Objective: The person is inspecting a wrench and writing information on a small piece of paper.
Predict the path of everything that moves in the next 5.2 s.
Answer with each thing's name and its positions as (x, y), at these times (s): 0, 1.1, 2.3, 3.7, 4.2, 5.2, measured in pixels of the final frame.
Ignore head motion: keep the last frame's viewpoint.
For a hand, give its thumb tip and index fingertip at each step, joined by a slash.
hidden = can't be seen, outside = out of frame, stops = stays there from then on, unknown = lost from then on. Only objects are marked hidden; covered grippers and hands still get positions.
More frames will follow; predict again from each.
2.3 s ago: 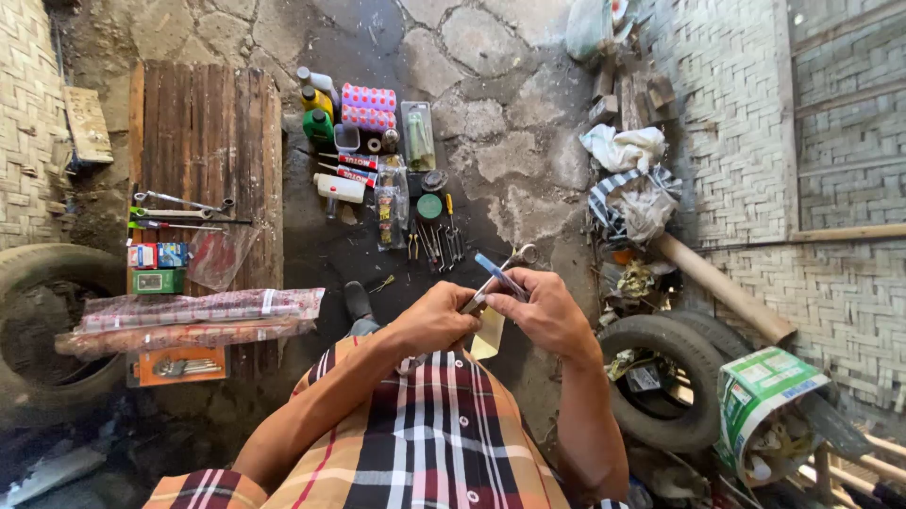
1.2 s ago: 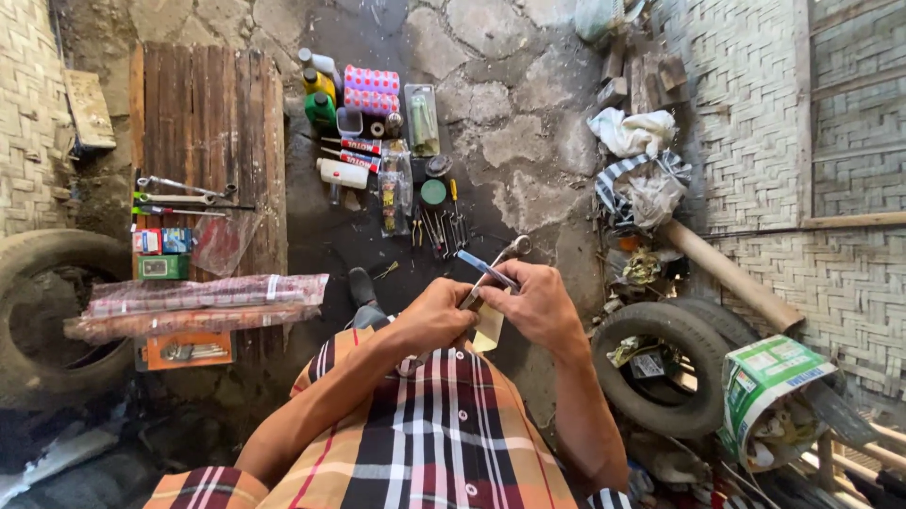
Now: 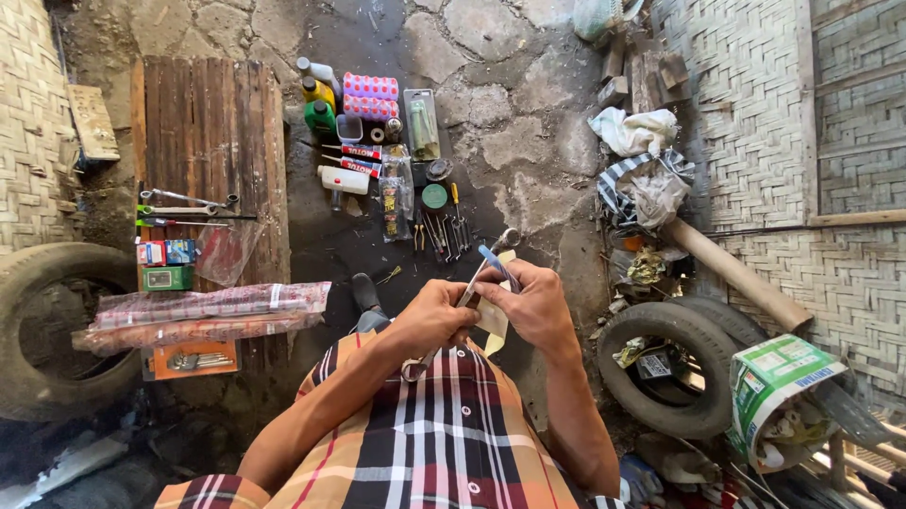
silver ring wrench: (470, 288) (463, 290) (403, 279) (153, 323) (125, 292) (80, 220)
blue pen: (498, 267) (459, 332) (508, 300) (296, 297) (268, 260) (176, 197)
pale yellow sheet of label paper: (494, 314) (496, 273) (445, 249) (246, 280) (179, 344) (116, 372)
left hand: (480, 315)/(487, 314) (482, 313)/(487, 313) (435, 276)/(438, 271) (204, 293)/(256, 275) (202, 352)/(206, 339) (130, 386)/(139, 379)
right hand: (479, 286)/(480, 279) (483, 297)/(478, 278) (473, 300)/(458, 309) (279, 329)/(283, 326) (258, 296)/(265, 295) (179, 226)/(188, 225)

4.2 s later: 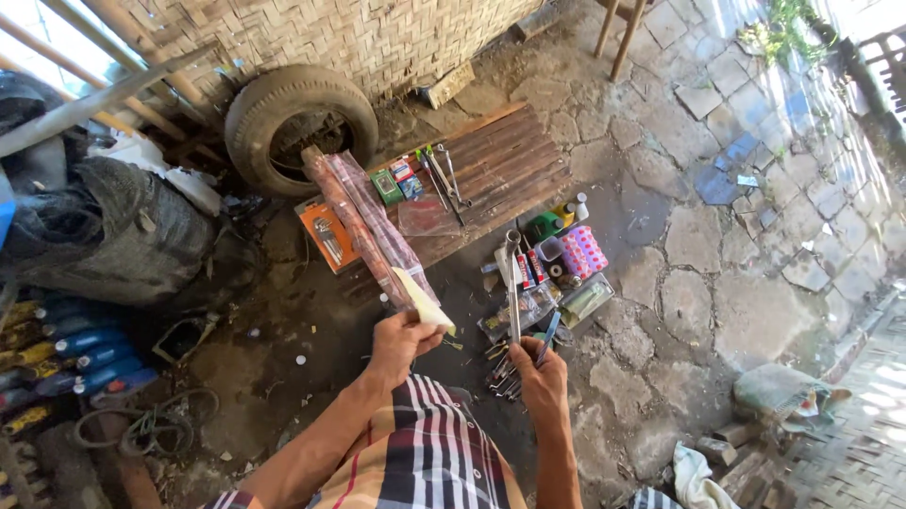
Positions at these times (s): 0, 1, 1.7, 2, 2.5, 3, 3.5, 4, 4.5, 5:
silver ring wrench: (512, 291) (472, 171) (431, 140) (428, 143) (428, 149) (431, 156) (440, 151) stops
blue pen: (548, 336) (503, 207) (458, 182) (447, 183) (443, 189) (441, 197) (447, 189) (492, 231) (534, 332) (522, 404)
pale yellow sheet of label paper: (423, 301) (371, 268) (384, 256) (384, 284) (383, 300) (384, 310) (379, 278) (390, 212) (380, 192) (422, 184)
left hand: (432, 325)/(436, 316) (374, 291)/(374, 287) (385, 277)/(383, 282) (387, 305)/(386, 314) (389, 327)/(389, 333) (390, 333)/(388, 340) (384, 302)/(382, 309) (384, 236)/(382, 237) (372, 214)/(373, 208) (410, 206)/(417, 200)
right hand: (515, 347)/(513, 347) (483, 223)/(483, 224) (445, 198)/(448, 202) (438, 197)/(440, 200) (435, 200)/(438, 201) (434, 209)/(437, 208) (439, 201)/(441, 203) (478, 243)/(478, 247) (515, 338)/(514, 343) (500, 407)/(495, 411)

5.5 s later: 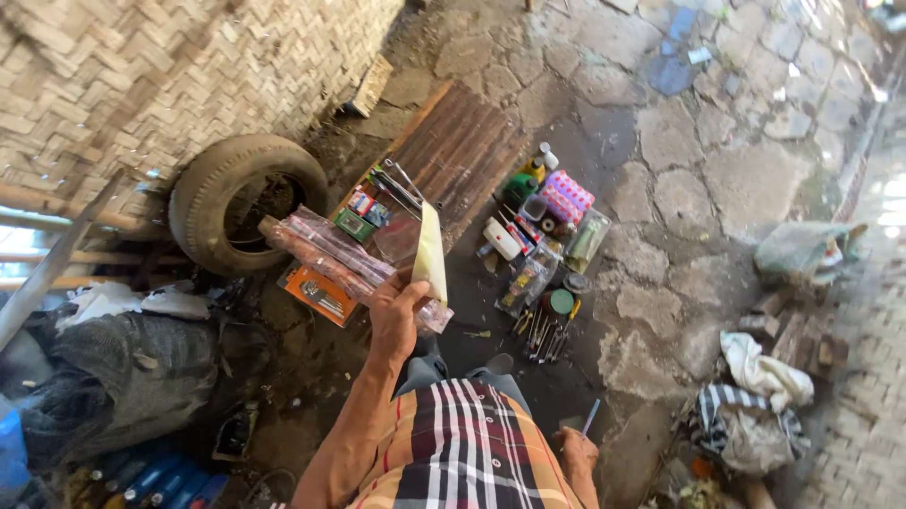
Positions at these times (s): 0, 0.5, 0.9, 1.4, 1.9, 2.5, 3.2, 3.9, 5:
blue pen: (590, 417) (606, 450) (601, 391) (642, 418) (649, 419) (612, 397) (528, 353) (513, 328) (545, 337)
pale yellow sheet of label paper: (430, 256) (495, 292) (582, 349) (581, 378) (534, 335) (499, 320) (477, 374) (467, 374) (458, 357)
yellow and black pliers: (524, 320) (524, 320) (524, 320) (524, 320) (524, 320) (524, 320) (524, 320) (524, 320) (539, 339)
left hand: (425, 283)/(427, 268) (483, 312)/(487, 298) (551, 364)/(555, 350) (547, 383)/(557, 375) (506, 340)/(507, 340) (494, 332)/(492, 329) (474, 390)/(472, 395) (464, 392)/(461, 393) (452, 373)/(449, 373)
right hand: (565, 425)/(560, 427) (578, 450)/(575, 449) (594, 396)/(560, 393) (604, 409)/(601, 407) (620, 409)/(607, 404) (589, 395)/(583, 401) (515, 355)/(520, 361) (503, 334)/(518, 339) (529, 342)/(540, 350)

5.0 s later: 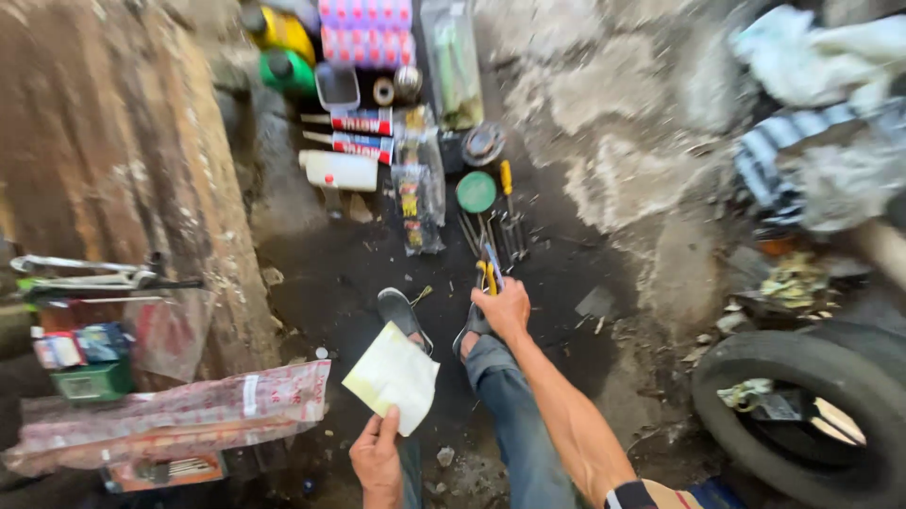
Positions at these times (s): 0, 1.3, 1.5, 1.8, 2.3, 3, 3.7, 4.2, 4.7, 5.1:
blue pen: (494, 266) outside outside outside outside outside outside outside outside outside
pale yellow sheet of label paper: (392, 378) (512, 381) (518, 424) (589, 498) (592, 484) (641, 493) (629, 478) outside outside outside
yellow and black pliers: (487, 276) outside outside outside outside outside outside outside outside outside
left hand: (392, 411)/(394, 403) (464, 424)/(501, 401) (473, 461)/(508, 455) outside (543, 491)/outside outside outside outside outside outside
right hand: (474, 291)/(498, 285) outside outside outside outside outside outside outside outside outside

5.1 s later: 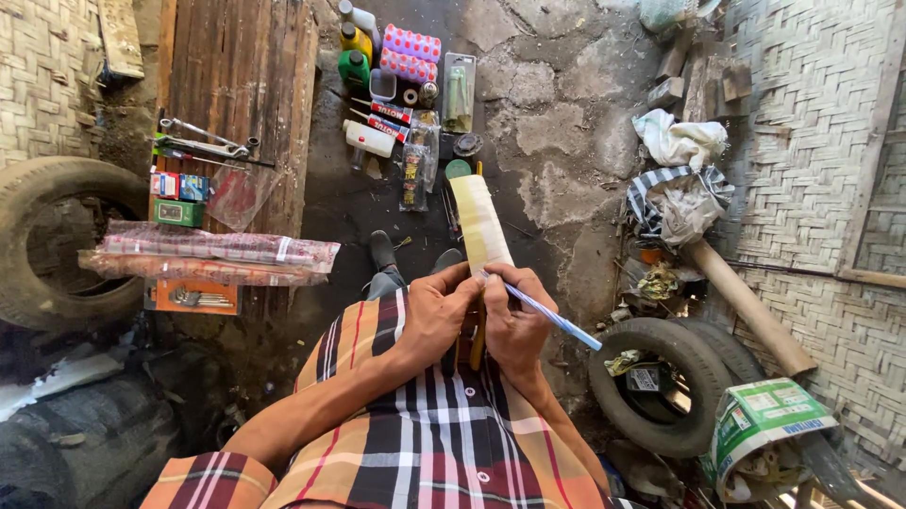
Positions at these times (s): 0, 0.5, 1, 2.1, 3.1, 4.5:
blue pen: (546, 312) (545, 312) (546, 307) (580, 302) (517, 298) (588, 271)
pale yellow sheet of label paper: (480, 225) (480, 226) (479, 229) (477, 233) (490, 229) (496, 235)
yellow and black pliers: (473, 328) (472, 332) (474, 334) (474, 322) (472, 321) (455, 307)
left hand: (479, 278)/(491, 270) (479, 280)/(492, 269) (479, 281)/(492, 273) (477, 279)/(490, 271) (482, 279)/(483, 268) (470, 268)/(463, 256)
right hand: (496, 276)/(491, 269) (493, 276)/(488, 268) (493, 276)/(488, 270) (539, 276)/(520, 276) (502, 272)/(505, 254) (530, 267)/(532, 270)

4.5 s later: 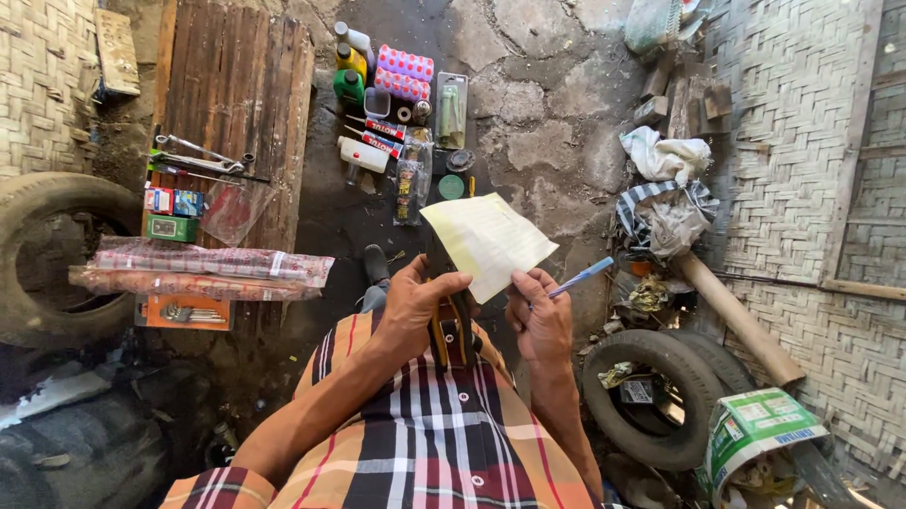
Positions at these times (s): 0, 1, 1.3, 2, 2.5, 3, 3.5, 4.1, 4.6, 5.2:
blue pen: (578, 279) (519, 327) (519, 329) (544, 305) (550, 300) (532, 299) (540, 294) (563, 280) (519, 248) (515, 257)
pale yellow sheet of label paper: (488, 243) (454, 242) (456, 242) (451, 241) (460, 249) (458, 253) (463, 250) (470, 267) (464, 239) (462, 239)
yellow and black pliers: (449, 314) (452, 316) (451, 318) (451, 318) (447, 316) (448, 314) (451, 310) (453, 298) (464, 286) (465, 287)
left hand: (465, 275)/(456, 264) (462, 283)/(462, 273) (465, 287)/(467, 277) (471, 296)/(472, 283) (466, 289)/(465, 280) (466, 288)/(465, 274) (472, 288)/(468, 278) (478, 287)/(463, 272) (492, 290)/(471, 272) (493, 288)/(470, 272)
right hand: (522, 275)/(523, 278) (483, 294)/(498, 276) (482, 296)/(495, 277) (484, 299)/(489, 288) (492, 296)/(495, 289) (485, 293)/(488, 284) (489, 295)/(489, 289) (503, 290)/(501, 284) (474, 277)/(474, 273) (471, 276)/(475, 268)

